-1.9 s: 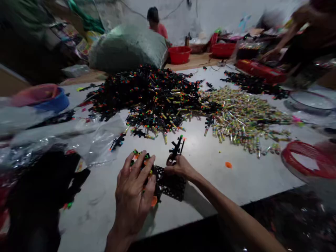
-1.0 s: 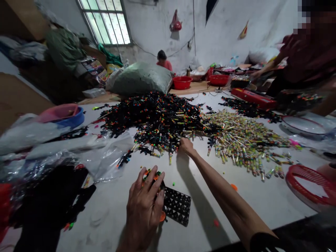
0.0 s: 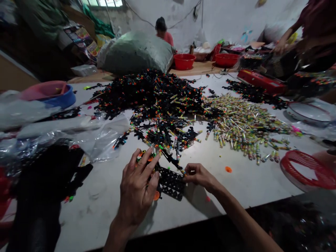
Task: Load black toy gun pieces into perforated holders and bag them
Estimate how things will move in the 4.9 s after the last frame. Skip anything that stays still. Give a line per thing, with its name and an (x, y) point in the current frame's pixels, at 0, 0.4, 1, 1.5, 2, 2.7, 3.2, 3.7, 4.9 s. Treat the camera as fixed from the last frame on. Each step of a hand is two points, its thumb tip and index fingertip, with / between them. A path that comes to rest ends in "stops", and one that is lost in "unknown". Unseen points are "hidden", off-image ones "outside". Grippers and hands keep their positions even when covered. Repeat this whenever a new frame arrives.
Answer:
black perforated holder: (169, 183) (167, 181) (167, 175) (169, 185) (171, 184) (163, 183) (161, 185) (158, 181) (158, 187)
black toy gun: (171, 160) (179, 157) (164, 196) hidden hidden hidden hidden hidden hidden
black toy gun: hidden hidden hidden (182, 154) (171, 169) hidden hidden hidden hidden
black toy gun: hidden hidden hidden hidden hidden hidden (188, 151) (165, 151) hidden
left hand: (155, 172)/(160, 154) (155, 172)/(160, 154) (159, 173)/(160, 155) (157, 172)/(160, 155) (156, 173)/(160, 155) (147, 174)/(153, 160) (146, 170)/(148, 151) (145, 169)/(149, 153) (145, 169)/(152, 151)
right hand: (184, 180)/(186, 177) (179, 178)/(179, 178) (170, 188)/(165, 187) (187, 170)/(188, 172) (168, 179)/(166, 176) (202, 140)/(200, 139) (192, 170)/(191, 167) (165, 169)/(165, 169) (180, 130)/(180, 131)

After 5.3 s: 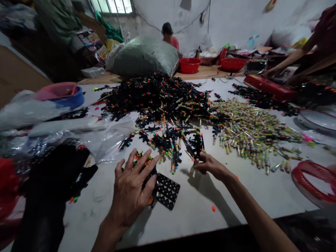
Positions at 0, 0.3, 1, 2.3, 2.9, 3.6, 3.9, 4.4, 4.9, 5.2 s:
black perforated holder: (165, 190) (163, 188) (165, 192) (166, 189) (166, 190) (167, 191) (167, 191) (166, 191) (164, 186) (165, 181)
black toy gun: (200, 146) (185, 167) hidden hidden hidden hidden hidden hidden hidden hidden
black toy gun: hidden hidden hidden hidden hidden (206, 163) (185, 178) (200, 163) (180, 188) (178, 189)
left hand: (151, 175)/(159, 156) (153, 175)/(159, 157) (153, 182)/(157, 160) (156, 180)/(164, 164) (155, 181)/(161, 174) (156, 179)/(165, 161) (156, 180)/(164, 161) (156, 178)/(164, 160) (159, 181)/(164, 161) (163, 179)/(164, 160)
right hand: (194, 165)/(197, 163) (171, 189)/(175, 184) (175, 156)/(174, 156) (180, 152)/(177, 152) (166, 169)/(166, 166) (202, 158)/(202, 154) (189, 160)/(194, 162) (203, 177)/(201, 176) (166, 198)/(165, 192) (167, 196)/(164, 194)

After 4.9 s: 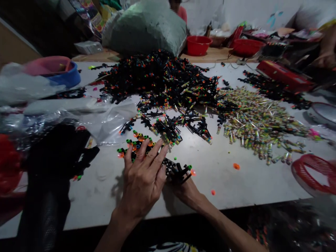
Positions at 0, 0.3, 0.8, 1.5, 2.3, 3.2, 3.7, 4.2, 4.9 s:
black perforated holder: (169, 170) (170, 166) (172, 174) (172, 172) (174, 169) (173, 170) (172, 172) (172, 169) (176, 174)
black toy gun: (202, 127) (202, 127) (206, 131) (182, 157) hidden hidden hidden hidden hidden
black toy gun: hidden hidden hidden hidden hidden hidden (181, 126) (182, 169) hidden
left hand: (163, 165)/(169, 147) (167, 164)/(170, 145) (165, 163)/(169, 144) (165, 165)/(170, 145) (162, 163)/(169, 143) (163, 163)/(171, 144) (163, 164)/(170, 145) (164, 164)/(171, 145) (170, 166)/(171, 144)
right hand: (168, 182)/(166, 176) (168, 180)/(165, 178) (205, 140)/(205, 140) (167, 170)/(167, 167) (204, 123)/(201, 124) (170, 158)/(168, 155) (182, 144)/(183, 143) (171, 180)/(169, 177) (169, 124)/(166, 125)

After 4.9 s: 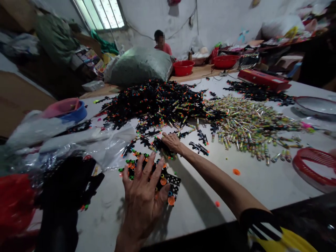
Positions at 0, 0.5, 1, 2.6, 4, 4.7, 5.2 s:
black perforated holder: (171, 186) (177, 181) (167, 176) (168, 172) (170, 180) (173, 178) (169, 173)
black toy gun: hidden (186, 156) (175, 175) hidden hidden hidden hidden
left hand: (166, 180)/(164, 159) (163, 180)/(168, 163) (165, 180)/(169, 162) (165, 181)/(168, 163) (172, 185)/(174, 164) stops
right hand: (166, 140)/(163, 141) (179, 173)/(180, 171) (173, 187)/(173, 185) unknown

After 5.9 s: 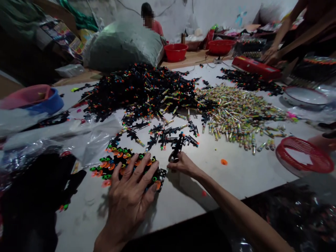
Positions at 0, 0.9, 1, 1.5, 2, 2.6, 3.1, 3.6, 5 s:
black perforated holder: (156, 178) (145, 214) (144, 218) (145, 211) (145, 211) (145, 211) (145, 211) (145, 211) (149, 173)
clear plastic bag: hidden hidden hidden (93, 141) (18, 94) (77, 170) (74, 158) (140, 120) (158, 138)

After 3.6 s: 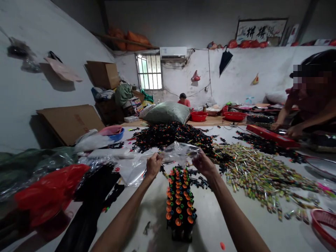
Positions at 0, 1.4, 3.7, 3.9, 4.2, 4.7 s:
black perforated holder: (181, 213) (175, 197) hidden hidden hidden outside
clear plastic bag: (178, 154) (182, 174) hidden hidden hidden (185, 229)
right hand: (197, 149)/(199, 157) (191, 193)/(188, 190) unknown

